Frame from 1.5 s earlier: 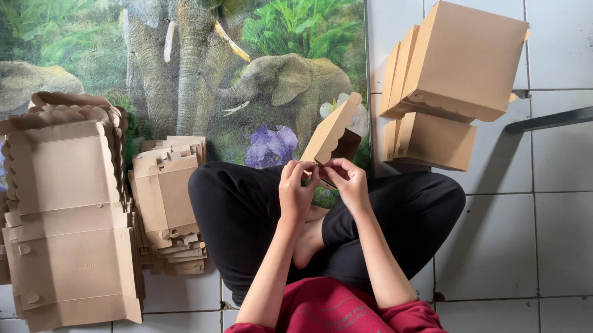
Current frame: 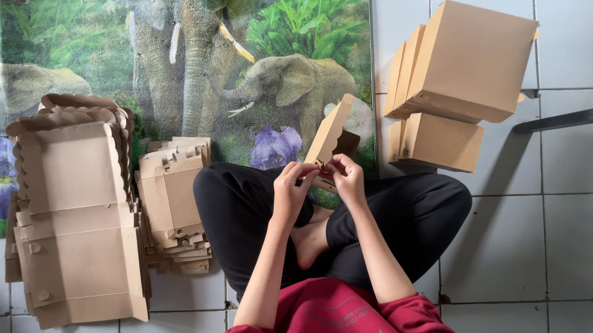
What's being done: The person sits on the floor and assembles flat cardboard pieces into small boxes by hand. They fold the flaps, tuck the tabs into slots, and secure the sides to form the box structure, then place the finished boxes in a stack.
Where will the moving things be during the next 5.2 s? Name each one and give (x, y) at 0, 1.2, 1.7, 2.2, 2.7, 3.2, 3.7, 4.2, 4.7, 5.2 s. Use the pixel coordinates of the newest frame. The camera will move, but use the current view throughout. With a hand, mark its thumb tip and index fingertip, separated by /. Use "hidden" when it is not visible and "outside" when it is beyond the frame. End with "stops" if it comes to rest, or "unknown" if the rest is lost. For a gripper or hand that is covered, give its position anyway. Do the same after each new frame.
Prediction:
small brown cardboard box: (334, 143) (327, 141) (328, 143) (327, 140) (319, 136) (311, 135) (308, 139) stops
left hand: (320, 171)/(318, 168) (314, 171)/(310, 151) (307, 171)/(305, 153) (304, 160)/(308, 143) (287, 117)/(292, 108) (313, 153)/(314, 151) (326, 154)/(320, 156) (325, 156)/(321, 156) (322, 159)/(320, 158) (322, 161)/(319, 158)
right hand: (323, 166)/(321, 165) (310, 160)/(312, 159) (304, 168)/(309, 168) (307, 162)/(312, 164) (358, 135)/(368, 127) (347, 141)/(347, 136) (338, 145)/(340, 143) (331, 155)/(336, 153) (328, 158)/(331, 156) (328, 158)/(329, 156)

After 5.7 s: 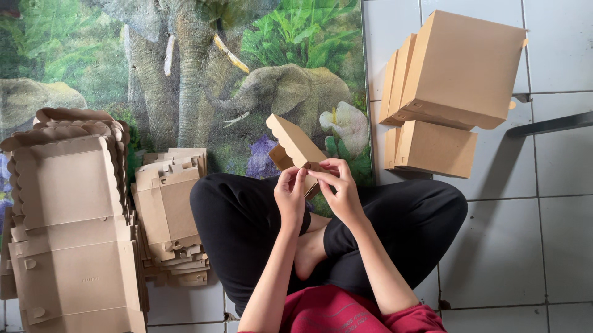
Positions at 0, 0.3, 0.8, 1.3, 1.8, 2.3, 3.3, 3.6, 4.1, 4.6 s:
small brown cardboard box: (297, 152) (315, 150) (315, 151) (317, 157) (320, 156) (328, 154) (337, 150) (327, 155) (307, 151) (306, 150)
left hand: (303, 169)/(304, 169) (304, 170)/(306, 170) (319, 175)/(314, 176) (290, 206)/(285, 178) (314, 195)/(304, 165) (324, 184)/(321, 159) (341, 172)/(325, 147) (323, 177)/(300, 159) (290, 172)/(290, 156) (308, 186)/(294, 157)
right hand: (320, 178)/(309, 171) (317, 182)/(319, 165) (314, 187)/(321, 164) (328, 179)/(339, 159) (329, 186)/(330, 161) (341, 187)/(341, 161) (346, 180)/(354, 156) (324, 196)/(327, 168) (309, 192)/(299, 172) (321, 169)/(319, 144)

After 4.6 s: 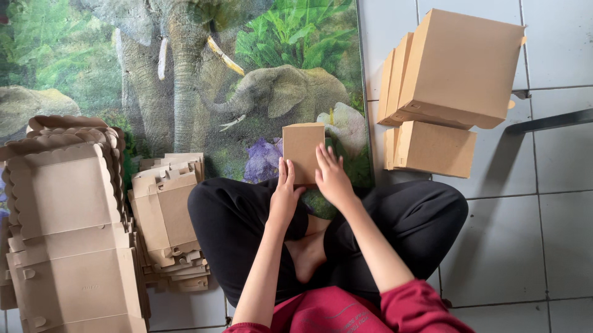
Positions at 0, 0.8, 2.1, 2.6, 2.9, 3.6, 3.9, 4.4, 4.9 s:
small brown cardboard box: (304, 153) (306, 146) (449, 147) (448, 143) stops
large scalloped cardboard box blank: (69, 240) (69, 240) (69, 240) (69, 240) (69, 240) (69, 240) outside outside outside
left hand: (306, 190)/(291, 161) (302, 182)/(296, 160) (430, 187)/(425, 156) (344, 180)/(340, 160) (209, 226)/(200, 215) (156, 300)/(139, 299) (145, 307)/(130, 303) (115, 322)/(117, 313) outside/(67, 332)
right hand: (318, 172)/(316, 148) (317, 157)/(325, 154) (495, 161)/(498, 157) (472, 179)/(476, 159) (248, 220)/(238, 217) (229, 198)/(243, 205) (234, 191)/(247, 202) (232, 190)/(244, 201) (233, 190)/(241, 196)

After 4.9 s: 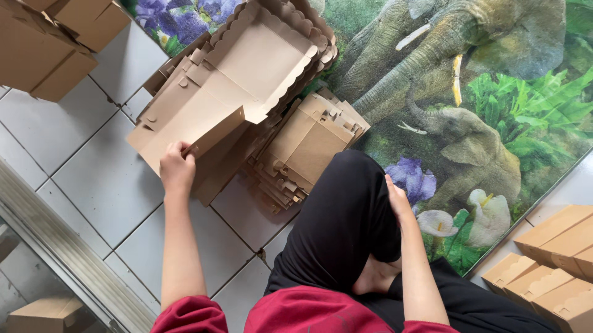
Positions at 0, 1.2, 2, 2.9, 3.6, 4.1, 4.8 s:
large scalloped cardboard box blank: (227, 93) (504, 94) (522, 163) (520, 143) (534, 201) (508, 188) (507, 179)
left hand: (192, 151)/(193, 151) (501, 267)/(531, 256) (403, 172)/(415, 163) (450, 64)/(436, 63) (435, 193)/(444, 188) (414, 177)/(412, 168) (411, 221)/(427, 207)
right hand: (383, 176)/(375, 184) (468, 198)/(479, 199) (464, 233)/(470, 233) (540, 303)/(542, 291) (499, 288)/(491, 277) (444, 235)/(452, 207) (429, 235)/(435, 206)

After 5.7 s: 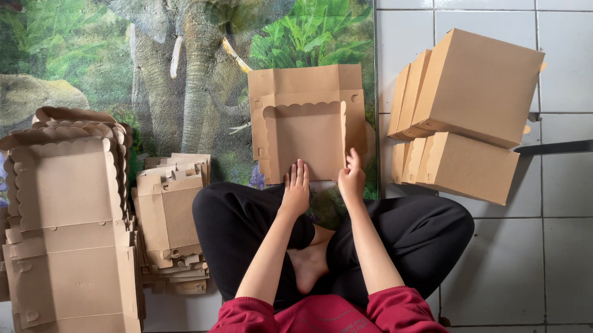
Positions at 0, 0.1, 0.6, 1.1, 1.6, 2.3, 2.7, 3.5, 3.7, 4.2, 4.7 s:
left hand: (301, 196)/(305, 167) (302, 196)/(306, 167) (321, 199)/(327, 175) (329, 194)/(337, 174) (327, 196)/(336, 177) (328, 197)/(337, 175) (328, 196)/(337, 173) (325, 198)/(335, 174) (323, 197)/(334, 172) (308, 193)/(319, 168) (293, 192)/(278, 169)
right hand: (347, 171)/(353, 149) (340, 174)/(340, 151) (336, 180)/(332, 154) (357, 197)/(340, 171) (348, 186)/(337, 165) (344, 161)/(335, 132) (345, 146)/(336, 120) (341, 169)/(335, 143) (344, 178)/(336, 155) (343, 197)/(335, 172) (342, 198)/(335, 173)

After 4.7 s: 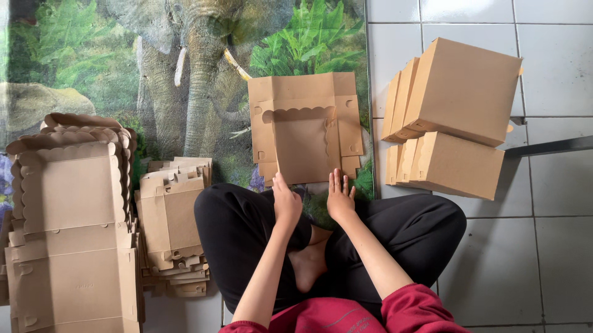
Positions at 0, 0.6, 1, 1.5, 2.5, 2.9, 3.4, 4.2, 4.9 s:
left hand: (292, 194)/(277, 172) (303, 201)/(292, 178) (305, 202)/(294, 183) (295, 197)/(290, 182) (289, 199)/(289, 183) (289, 200)/(290, 186) (287, 202)/(284, 184) (285, 204)/(283, 192) (291, 198)/(286, 190)
right hand: (339, 200)/(332, 176) (312, 198)/(304, 169) (298, 184)/(279, 167) (293, 169)/(276, 150) (284, 147)/(273, 127) (289, 167)/(276, 146) (286, 186)/(278, 170) (292, 198)/(281, 186) (291, 184)/(277, 170)

